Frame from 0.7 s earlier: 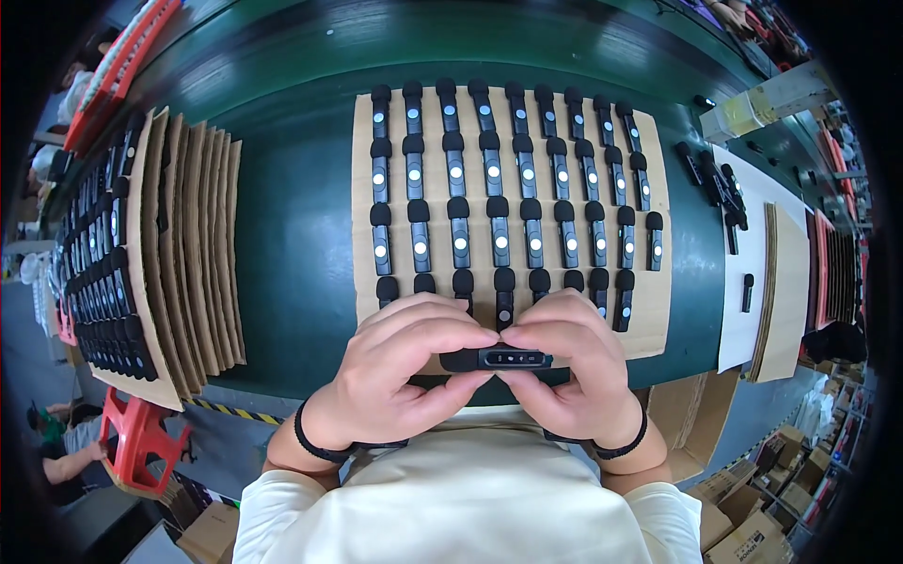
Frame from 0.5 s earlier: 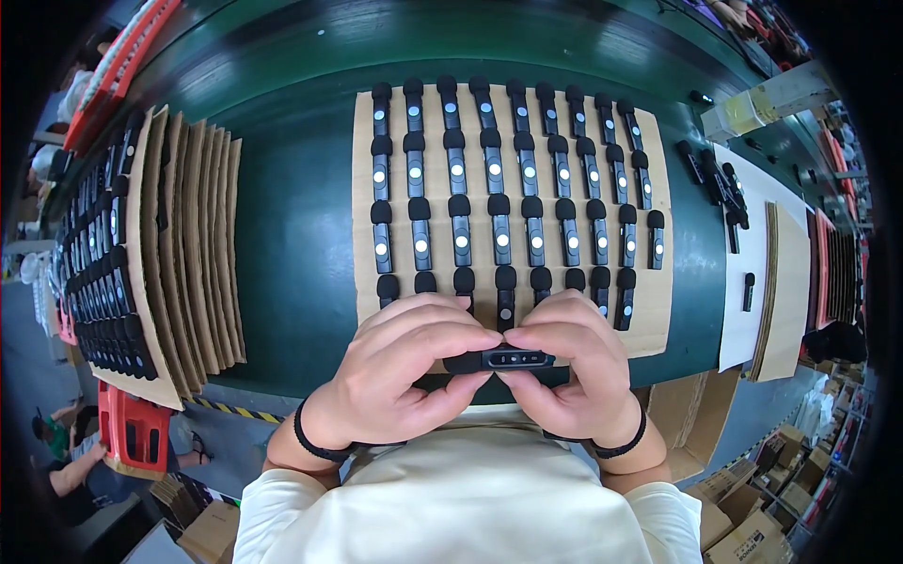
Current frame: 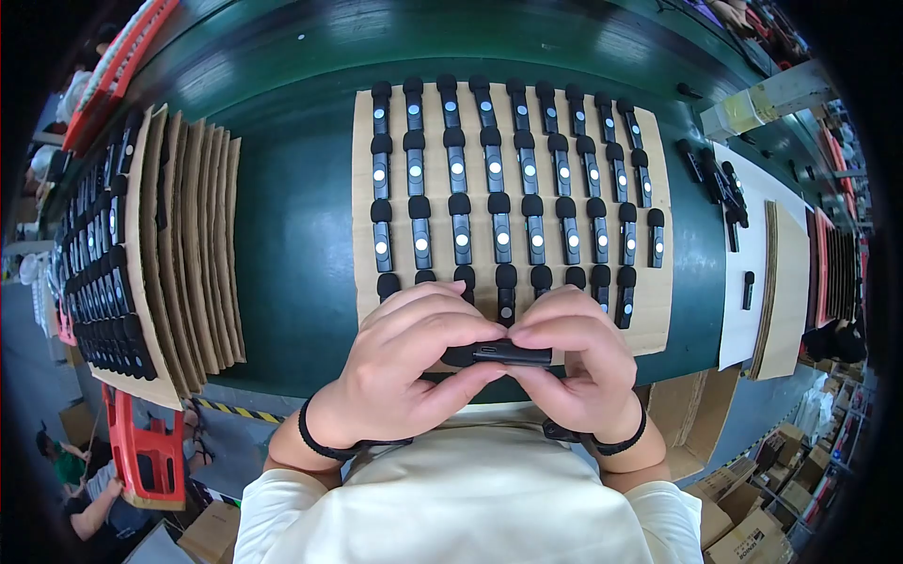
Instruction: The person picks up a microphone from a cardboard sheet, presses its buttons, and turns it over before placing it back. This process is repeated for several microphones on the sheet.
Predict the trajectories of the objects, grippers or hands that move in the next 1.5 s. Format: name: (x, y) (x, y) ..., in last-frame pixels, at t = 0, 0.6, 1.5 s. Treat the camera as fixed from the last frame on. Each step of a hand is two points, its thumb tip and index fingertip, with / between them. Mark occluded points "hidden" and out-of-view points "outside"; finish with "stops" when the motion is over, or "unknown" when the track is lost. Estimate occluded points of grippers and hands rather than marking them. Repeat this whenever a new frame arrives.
black handheld microphone: (497, 354) (552, 346) (643, 294)
left hand: (488, 365)/(497, 329) (471, 363)/(475, 329) (342, 259)/(332, 203)
right hand: (506, 370)/(515, 340) (556, 359)/(561, 336) (639, 328)/(650, 314)

